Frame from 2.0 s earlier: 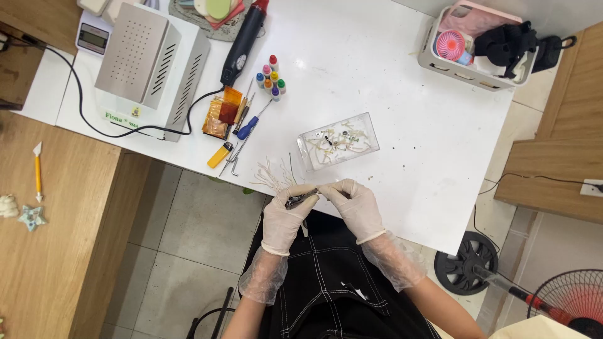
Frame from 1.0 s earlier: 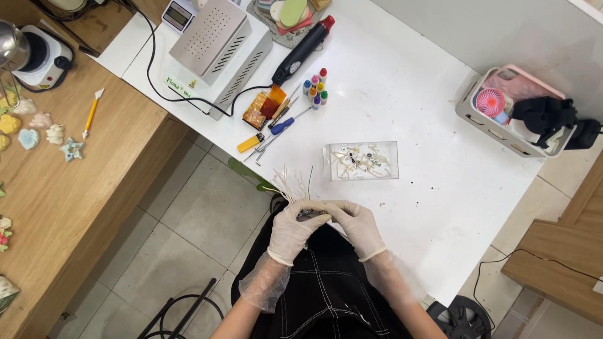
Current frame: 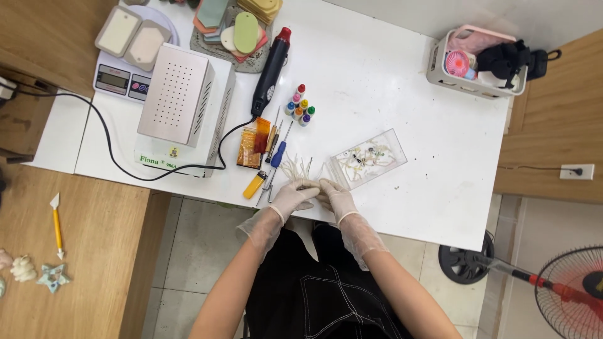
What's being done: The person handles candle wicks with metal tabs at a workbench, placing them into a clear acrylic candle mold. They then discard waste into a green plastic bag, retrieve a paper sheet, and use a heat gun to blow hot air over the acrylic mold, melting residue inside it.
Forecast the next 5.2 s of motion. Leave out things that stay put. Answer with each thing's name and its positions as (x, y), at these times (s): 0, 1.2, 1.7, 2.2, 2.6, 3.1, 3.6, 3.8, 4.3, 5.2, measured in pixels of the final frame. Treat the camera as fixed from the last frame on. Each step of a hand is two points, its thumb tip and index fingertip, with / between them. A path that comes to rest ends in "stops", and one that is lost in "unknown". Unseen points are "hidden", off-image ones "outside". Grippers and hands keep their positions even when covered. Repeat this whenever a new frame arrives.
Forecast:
clear acrylic candle mold: (367, 160) (367, 160) (367, 160) (367, 160) (361, 161) (362, 165) (388, 162) stops
bunch of short wick scraps: (366, 160) (366, 160) (366, 160) (366, 160) (350, 162) (356, 160) (357, 160) (355, 164) (352, 164) (324, 190)
left hand: (316, 190)/(317, 187) (283, 182)/(276, 179) (308, 170)/(303, 169) (323, 195)/(318, 190) (355, 185)/(346, 176) (378, 156)/(378, 150) (368, 146)/(370, 142) (370, 147)/(370, 143) (361, 147)/(366, 140) (336, 178)/(345, 175)
right hand: (324, 182)/(320, 181) (321, 182)/(320, 177) (327, 188)/(330, 178) (348, 165)/(351, 165) (370, 164)/(368, 163) (383, 159)/(378, 156) (395, 168)/(389, 155) (386, 174)/(387, 160) (387, 170)/(386, 165) (367, 162)/(372, 164)

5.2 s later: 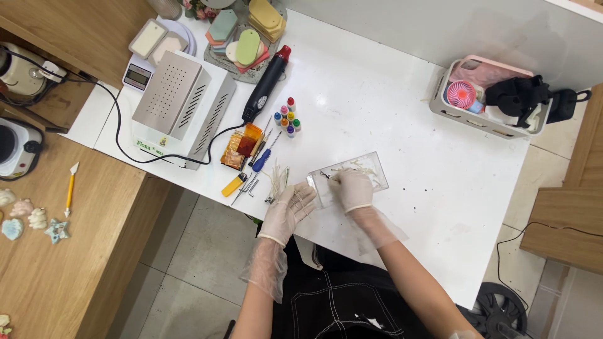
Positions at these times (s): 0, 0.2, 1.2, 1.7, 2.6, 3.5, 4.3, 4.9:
bunch of short wick scraps: (299, 202) (305, 201) (323, 197) (321, 196) (324, 195) (308, 210) (330, 195) (324, 191)
left hand: (290, 186)/(304, 186) (294, 185)/(312, 185) (317, 184)/(325, 180) (318, 183)/(328, 180) (321, 180)/(331, 176) (307, 200)/(314, 193) (321, 175)/(337, 183) (320, 176)/(332, 177)
right hand: (333, 180)/(339, 183) (334, 187)/(339, 188) (336, 209)/(333, 200) (337, 207)/(329, 189) (328, 196)/(329, 187) (345, 178)/(351, 178) (342, 194)/(344, 189) (352, 183)/(354, 176)

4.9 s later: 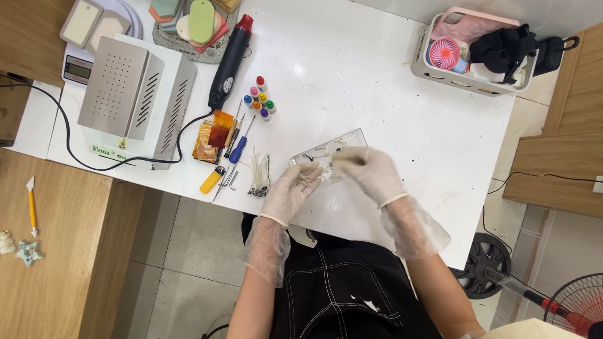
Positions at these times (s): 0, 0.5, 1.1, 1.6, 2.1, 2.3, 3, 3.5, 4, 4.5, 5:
bunch of short wick scraps: (303, 180) (292, 186) (288, 192) (289, 192) (299, 180) (295, 180) (274, 192) (274, 191) (286, 182) (294, 177) (259, 197)
left hand: (297, 166)/(309, 165) (280, 170)/(291, 177) (277, 174)/(291, 181) (278, 175)/(292, 182) (283, 164)/(307, 171) (281, 164)/(303, 171) (264, 180)/(271, 177) (264, 178)/(272, 178) (276, 162)/(295, 171) (286, 159)/(303, 165) (245, 179)/(257, 188)
right hand: (331, 172)/(332, 163) (323, 163)/(326, 159) (319, 159)/(321, 148) (318, 158)/(323, 158) (304, 185)/(307, 183) (301, 186)/(303, 182) (312, 176)/(319, 167) (313, 166)/(319, 164) (291, 183)/(296, 177) (299, 176)/(306, 170) (316, 178)/(313, 173)

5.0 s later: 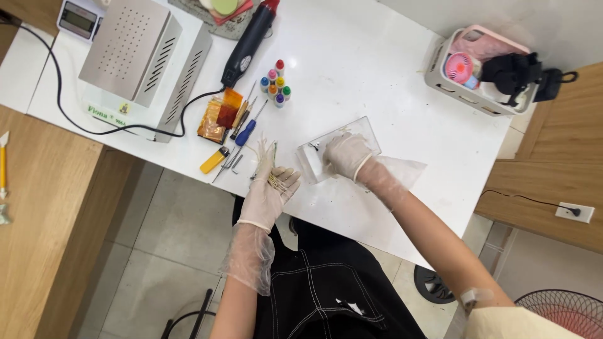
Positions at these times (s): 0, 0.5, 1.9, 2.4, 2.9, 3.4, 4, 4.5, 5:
bunch of short wick scraps: (278, 182) (279, 181) (306, 180) (304, 176) (285, 190) (284, 190) (310, 171) (322, 164) (301, 167)
left hand: (265, 161)/(276, 172) (268, 158)/(281, 170) (298, 158)/(312, 170) (300, 154)/(314, 166) (277, 169)/(291, 179) (277, 168)/(291, 178) (305, 151)/(314, 158) (317, 144)/(329, 151) (300, 148)/(303, 151)
right hand: (333, 170)/(330, 164) (335, 166)/(340, 163) (327, 172)/(330, 170) (323, 167)/(325, 167) (340, 160)/(339, 161) (335, 163)/(342, 158) (337, 165)/(339, 161) (327, 168)/(332, 165) (349, 159)/(354, 158)

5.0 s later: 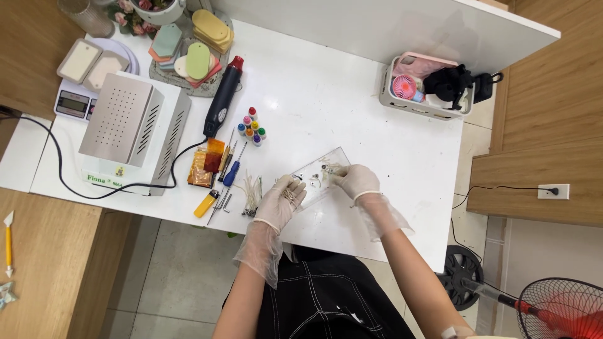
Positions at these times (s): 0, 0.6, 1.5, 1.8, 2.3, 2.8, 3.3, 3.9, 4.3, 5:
bunch of short wick scraps: (290, 195) (291, 196) (298, 194) (291, 197) (285, 197) (293, 198) (278, 196) (292, 189) (306, 178) (304, 177)
left hand: (286, 178)/(290, 180) (286, 180)/(293, 181) (291, 176)/(307, 182) (284, 180)/(293, 185) (281, 183)/(285, 181) (288, 183)/(294, 184) (275, 179)/(283, 185) (287, 170)/(298, 174) (299, 162)/(311, 169) (299, 158)/(312, 169)
right hand: (332, 179)/(337, 178) (314, 182)/(321, 180) (303, 196)/(308, 194) (318, 177)/(322, 176) (319, 185)/(324, 182) (302, 194)/(307, 192) (314, 191)/(315, 187) (326, 168)/(338, 171) (333, 166)/(336, 167) (337, 153)/(342, 155)

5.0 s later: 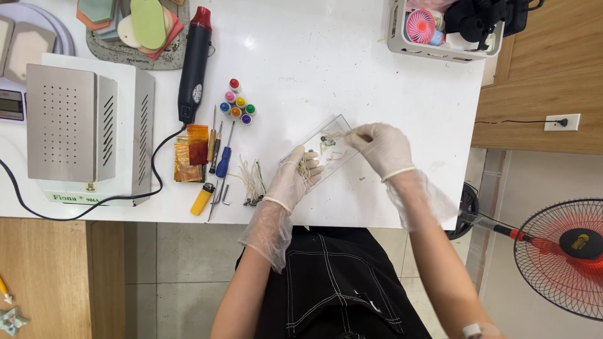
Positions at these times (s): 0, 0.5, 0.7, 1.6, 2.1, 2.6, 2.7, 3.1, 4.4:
right hand: (346, 141)/(349, 141) (335, 155)/(347, 152) (334, 152)/(342, 151) (333, 143)/(337, 140) (321, 163)/(326, 156) (334, 153)/(342, 155) (337, 151)/(343, 153) (315, 146)/(320, 144) (314, 165)/(316, 157)

